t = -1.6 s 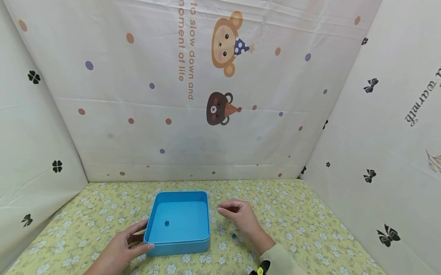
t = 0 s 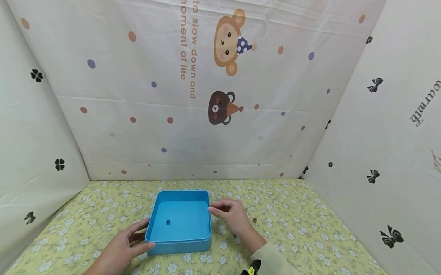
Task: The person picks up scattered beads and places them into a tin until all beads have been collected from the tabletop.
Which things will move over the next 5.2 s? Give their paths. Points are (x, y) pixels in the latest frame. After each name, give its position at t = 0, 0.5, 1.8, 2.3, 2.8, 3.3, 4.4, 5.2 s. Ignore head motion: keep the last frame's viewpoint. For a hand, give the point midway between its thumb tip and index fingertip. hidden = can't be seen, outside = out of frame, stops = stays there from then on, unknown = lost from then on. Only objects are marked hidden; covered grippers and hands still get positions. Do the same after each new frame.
dark brown glass bead: (209, 207) (205, 207) (196, 206) (192, 206) (186, 205) (180, 205) (174, 211) (173, 217)
right hand: (210, 210) (205, 210) (195, 209) (191, 209) (185, 208) (179, 209) (172, 215) (171, 221)

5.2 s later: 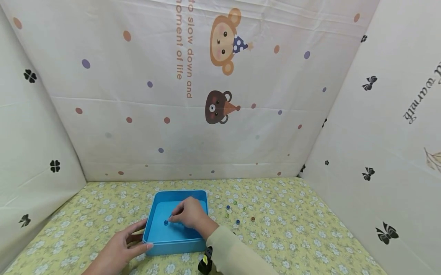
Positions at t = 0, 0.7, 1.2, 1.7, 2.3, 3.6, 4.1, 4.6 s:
right hand: (169, 222) (170, 220) (173, 215) (181, 209) (195, 202) (235, 205) (248, 208) (253, 212)

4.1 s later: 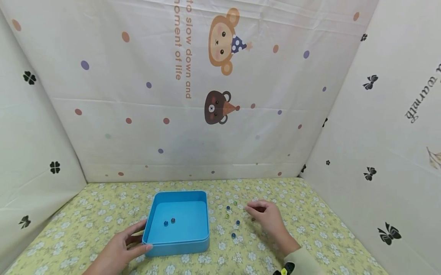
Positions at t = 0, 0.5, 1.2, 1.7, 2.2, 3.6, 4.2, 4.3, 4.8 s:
amber brown glass bead: (253, 219) (253, 219) (252, 219) (252, 219) (253, 219) (251, 213) (247, 211) (246, 210) (243, 209)
right hand: (248, 209) (253, 213) (253, 220) (252, 223) (253, 223) (251, 217) (247, 214) (246, 214) (243, 212)

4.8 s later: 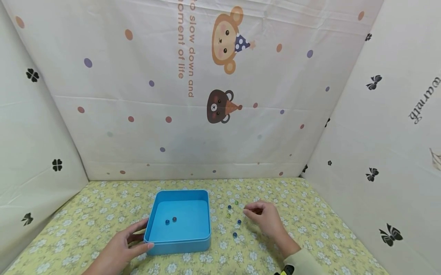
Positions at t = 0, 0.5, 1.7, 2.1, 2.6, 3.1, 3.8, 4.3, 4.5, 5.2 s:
amber brown glass bead: (245, 209) (239, 210) (226, 210) (221, 211) (213, 211) (206, 210) (201, 209) (199, 208) (198, 207) (190, 207)
right hand: (245, 212) (238, 214) (225, 215) (221, 214) (212, 214) (206, 214) (200, 213) (198, 211) (196, 211) (189, 211)

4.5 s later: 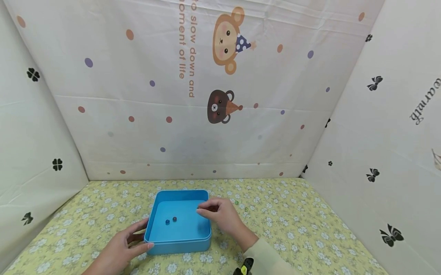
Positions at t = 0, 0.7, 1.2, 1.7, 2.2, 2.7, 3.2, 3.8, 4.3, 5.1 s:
amber brown glass bead: (198, 208) (191, 207) (186, 207) (180, 208) (177, 211) (176, 216) (177, 218) hidden hidden (157, 213)
right hand: (197, 211) (189, 211) (184, 212) (178, 212) (175, 216) (174, 220) (175, 222) (175, 217) (178, 215) (197, 205)

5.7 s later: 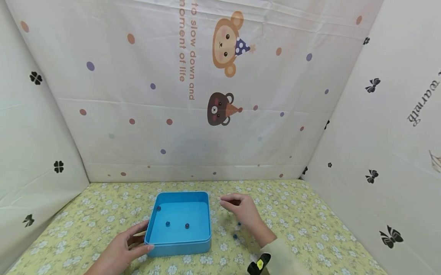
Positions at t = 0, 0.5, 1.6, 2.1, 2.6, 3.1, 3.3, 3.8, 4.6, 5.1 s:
right hand: (221, 203) (237, 203) (246, 210) (247, 212) (247, 214) (247, 214) (247, 215) (247, 216) (246, 217) (242, 217)

